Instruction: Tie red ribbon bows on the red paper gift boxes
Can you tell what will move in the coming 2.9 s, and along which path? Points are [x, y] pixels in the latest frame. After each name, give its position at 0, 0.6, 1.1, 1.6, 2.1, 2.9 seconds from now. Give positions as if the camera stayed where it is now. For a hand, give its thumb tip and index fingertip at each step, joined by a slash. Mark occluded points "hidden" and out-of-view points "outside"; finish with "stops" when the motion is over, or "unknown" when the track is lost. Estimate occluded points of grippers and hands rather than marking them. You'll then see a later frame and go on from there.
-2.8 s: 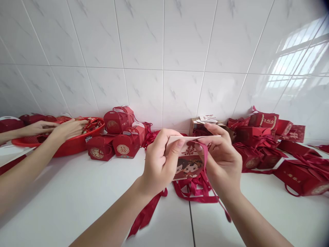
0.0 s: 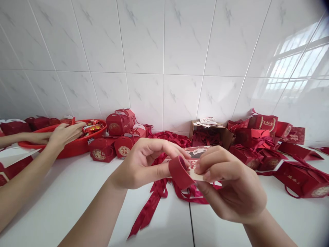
red and cream gift box with cartoon couple and red strap: [195, 163] [192, 154] [183, 145] [183, 160] [188, 163] hidden
left hand: [180, 166]/[184, 169] [182, 164]/[195, 172] [175, 159]/[192, 170] [180, 157]/[188, 144] [180, 151]/[170, 125] [166, 159]/[161, 154]
right hand: [202, 175]/[207, 186] [203, 172]/[209, 176] [204, 164]/[193, 162] [196, 162]/[197, 164] [196, 151]/[196, 160] [200, 142]/[195, 140]

